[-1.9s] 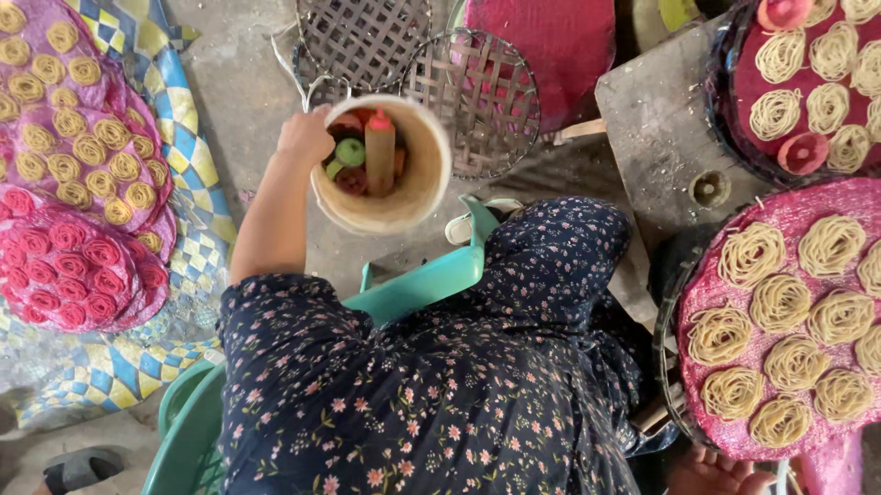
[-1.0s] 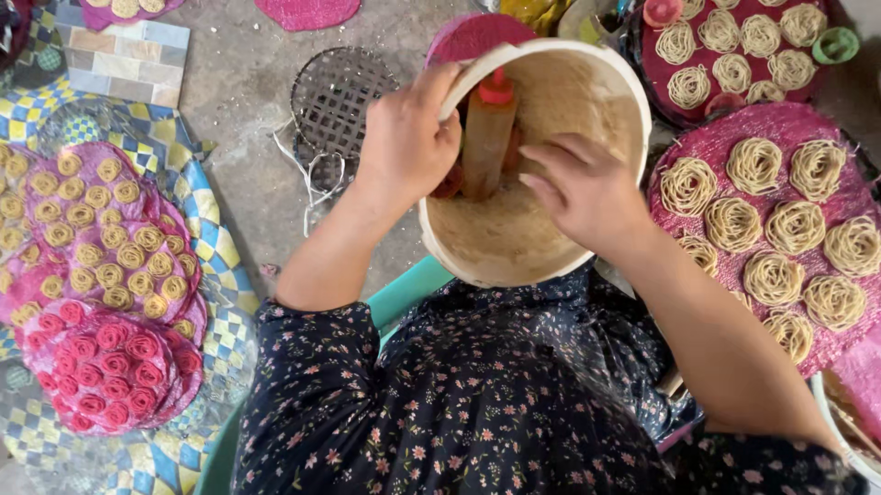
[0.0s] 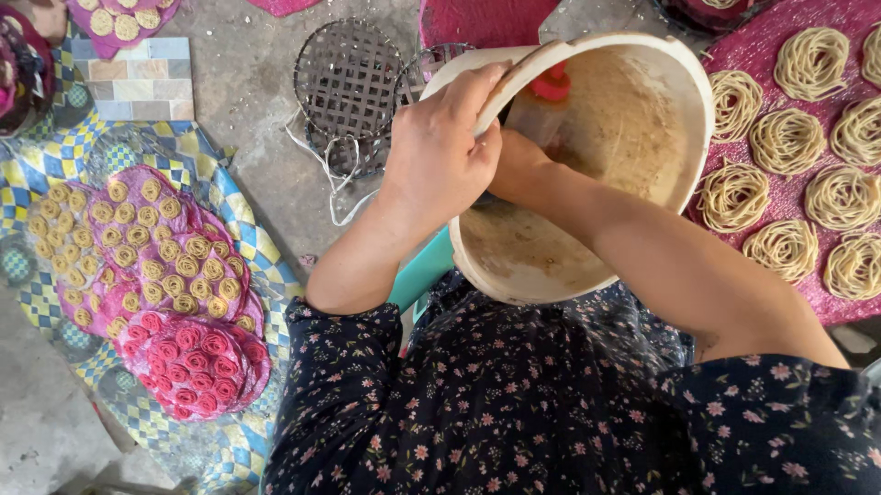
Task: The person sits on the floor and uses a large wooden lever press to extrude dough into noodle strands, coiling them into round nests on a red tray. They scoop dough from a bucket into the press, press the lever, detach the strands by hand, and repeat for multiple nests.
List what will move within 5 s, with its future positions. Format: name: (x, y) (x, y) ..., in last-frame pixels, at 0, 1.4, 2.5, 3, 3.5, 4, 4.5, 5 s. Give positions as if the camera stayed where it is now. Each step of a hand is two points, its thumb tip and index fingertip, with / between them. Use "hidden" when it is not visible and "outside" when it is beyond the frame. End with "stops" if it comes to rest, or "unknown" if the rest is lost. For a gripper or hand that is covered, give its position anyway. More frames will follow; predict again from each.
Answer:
white plastic bucket: (578, 168) (535, 127) (448, 186) stops
green plastic mold: hidden (536, 189) outside outside (820, 253) (798, 157) (726, 155) (764, 162)
blue plastic mold: hidden (553, 188) outside outside (869, 261) (872, 163) (805, 160) outside
red-orange plastic mold: hidden (526, 183) outside outside outside outside (802, 74) outside
brown plastic mold: hidden (527, 169) outside outside outside hidden hidden outside
left hand: (491, 121)/(499, 64) (426, 84)/(427, 38) (400, 209)/(382, 208) (486, 92)/(482, 64) (748, 277)/(827, 221) (713, 147)/(752, 68) (659, 101)/(668, 29) (719, 94)/(729, 16)
right hand: (463, 166)/(451, 152) (557, 173)/(519, 152) outside outside (804, 258)/(802, 214) (769, 188)/(801, 136) (692, 198)/(773, 125) (782, 324)/(873, 259)

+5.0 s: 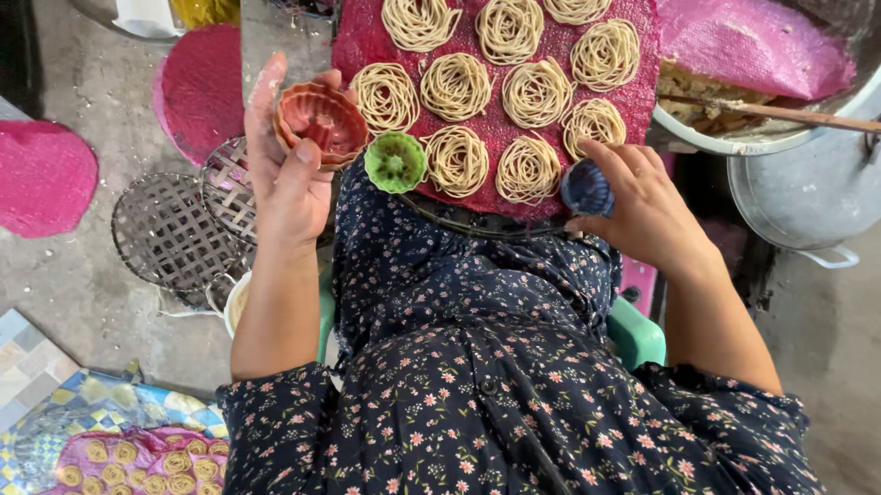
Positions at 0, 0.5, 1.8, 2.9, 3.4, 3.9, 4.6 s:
red-lined tray of noodle nests: (496, 96) (496, 96) (496, 96) (501, 76) (497, 21) outside outside
blue plastic mold: (588, 188) (615, 198) stops
red-orange plastic mold: (324, 124) (639, 137) outside stops
brown plastic mold: hidden (671, 142) outside outside stops
left hand: (310, 149)/(277, 70) (543, 175)/(530, 53) outside (336, 61)/(361, 46) (324, 50)/(343, 23) outside outside
right hand: (573, 232)/(583, 138) (538, 206)/(544, 104) (664, 32)/outside (755, 138)/(754, 104) (747, 147)/(743, 118) (795, 172)/(787, 145) (816, 172)/(799, 149)

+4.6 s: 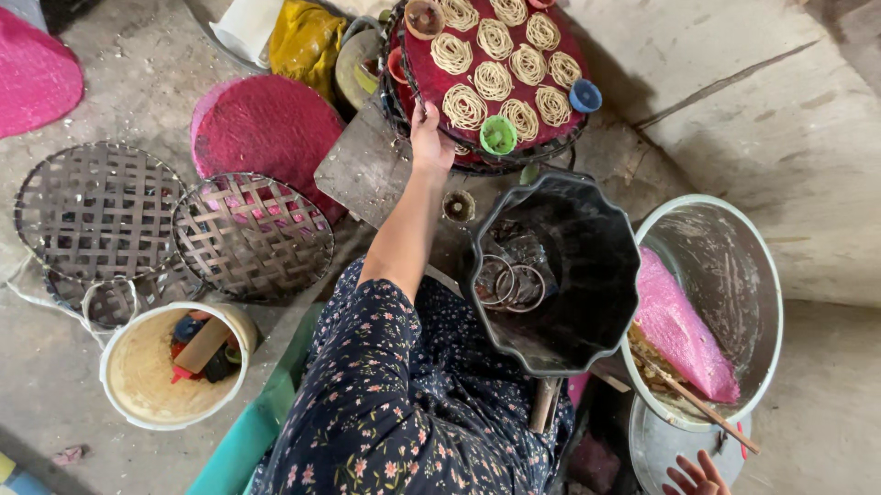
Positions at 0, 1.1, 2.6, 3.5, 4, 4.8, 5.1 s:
red-lined tray of noodle nests: (493, 71) (484, 99) stops
round woven bamboo tray: (253, 235) (253, 235) (167, 233) (498, 222) (553, 247) stops
wooden noodle press barrel with handles: (542, 404) (542, 404) hidden (586, 408) (588, 425) (619, 445) (624, 449)
wooden press plunger with handles: (553, 407) (553, 407) hidden (599, 409) (600, 424) hidden hidden
left hand: (428, 89)/(429, 73) (267, 131)/(252, 130) (241, 250)/(239, 250) (428, 301)/(458, 292) (490, 348)/(526, 353) (310, 221)/(304, 208) (289, 227)/(284, 202)
right hand: (711, 456)/(699, 429) (624, 421)/(632, 402) (535, 380)/(572, 372) (576, 453)/(586, 430) (583, 469)/(590, 453) (613, 457)/(622, 438) (614, 454)/(621, 433)

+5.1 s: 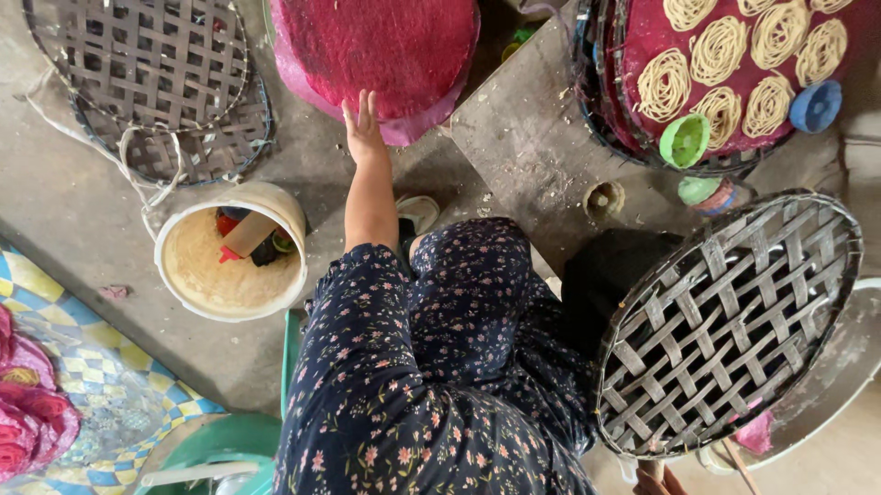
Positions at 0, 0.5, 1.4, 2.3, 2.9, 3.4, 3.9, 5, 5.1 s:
round red mesh mat: (377, 52) (370, 34) (447, 72) (397, 45) (461, 50) (654, 240) (852, 435) (701, 285) (701, 285)
wooden noodle press barrel with handles: (651, 470) (649, 468) (622, 422) (621, 447) (626, 443) (636, 461) (623, 473) (841, 488) outside
wooden press plunger with handles: hidden hidden (637, 425) (637, 448) (641, 443) (651, 466) (638, 483) outside outside
left hand: (376, 137)/(375, 100) (377, 125)/(375, 91) outside (440, 94)/(454, 81) (401, 34)/(429, 3) unknown
right hand: (634, 463)/(643, 442) (631, 460)/(639, 440) (608, 462)/(619, 438) (612, 480)/(635, 463) (616, 478)/(639, 452) outside outside outside outside

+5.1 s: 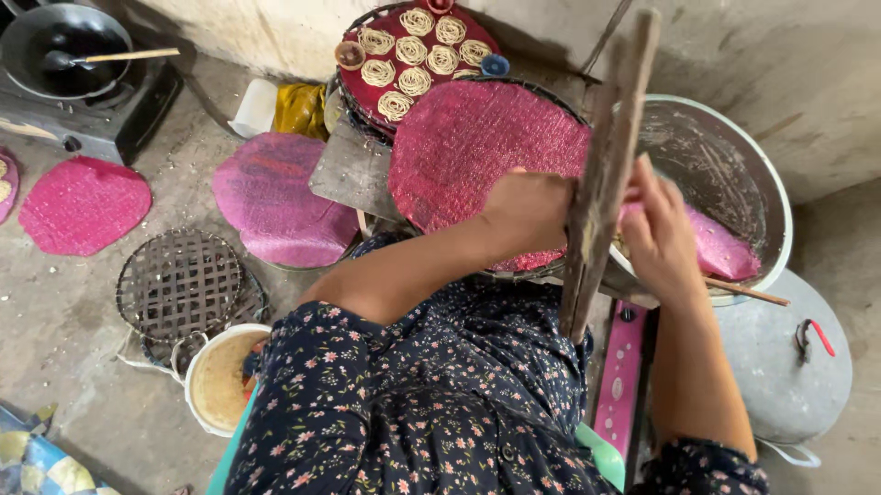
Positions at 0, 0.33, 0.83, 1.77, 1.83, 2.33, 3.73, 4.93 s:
wooden noodle press barrel with handles: (589, 206) (578, 343) (516, 227) (530, 165) (536, 167) (575, 174) (621, 204) (675, 226)
wooden press plunger with handles: (615, 172) (615, 287) (761, 268) (637, 232) (635, 234) (658, 240) (658, 254) (675, 269)
long wooden spatula: (743, 290) (743, 290) (725, 285) (693, 277) (703, 277) (769, 266) (725, 285) (827, 235)
left hand: (574, 226)/(572, 201) (565, 311)/(567, 296) (520, 239)/(541, 200) (571, 215)/(574, 178) (572, 217)/(578, 182) (603, 222)/(614, 193) (631, 231)/(639, 193) (670, 228)/(672, 208)
right hand: (622, 216)/(625, 170) (594, 266)/(627, 216) (818, 296)/(823, 278) (695, 283)/(697, 286) (711, 286)/(709, 288) (751, 267)/(750, 282) (724, 294)/(723, 300) (864, 269)/(859, 245)

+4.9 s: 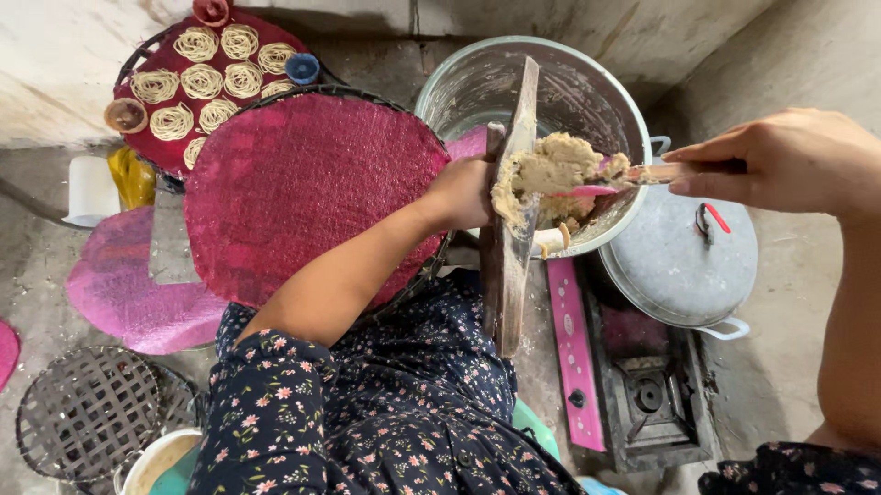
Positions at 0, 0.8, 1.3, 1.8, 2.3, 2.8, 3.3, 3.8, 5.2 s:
wooden noodle press barrel with handles: (515, 199) (504, 154) (519, 168) (519, 156) (507, 148) (499, 144) (525, 173) (499, 150) (484, 137)
wooden press plunger with handles: (530, 243) (548, 202) (549, 215) (520, 209) (521, 211) (513, 214) (529, 220) (525, 206) (521, 213)
long wooden spatula: (640, 173) (668, 140) (647, 150) (645, 155) (580, 188) (570, 197) (675, 147) (647, 125) (582, 166)
left hand: (510, 205)/(507, 180) (506, 168)/(503, 143) (507, 180)/(507, 165) (506, 165)/(503, 141) (501, 153)/(495, 140) (497, 152)/(494, 141) (510, 175)/(514, 160) (490, 163)/(490, 144) (494, 143)/(491, 130)
right hand: (686, 194)/(680, 165) (710, 172)/(725, 148) (660, 158)/(676, 137) (649, 162)/(671, 147) (596, 204)/(607, 190) (595, 216)/(601, 210) (642, 158)/(656, 153) (668, 126)/(684, 125) (588, 185)/(604, 171)

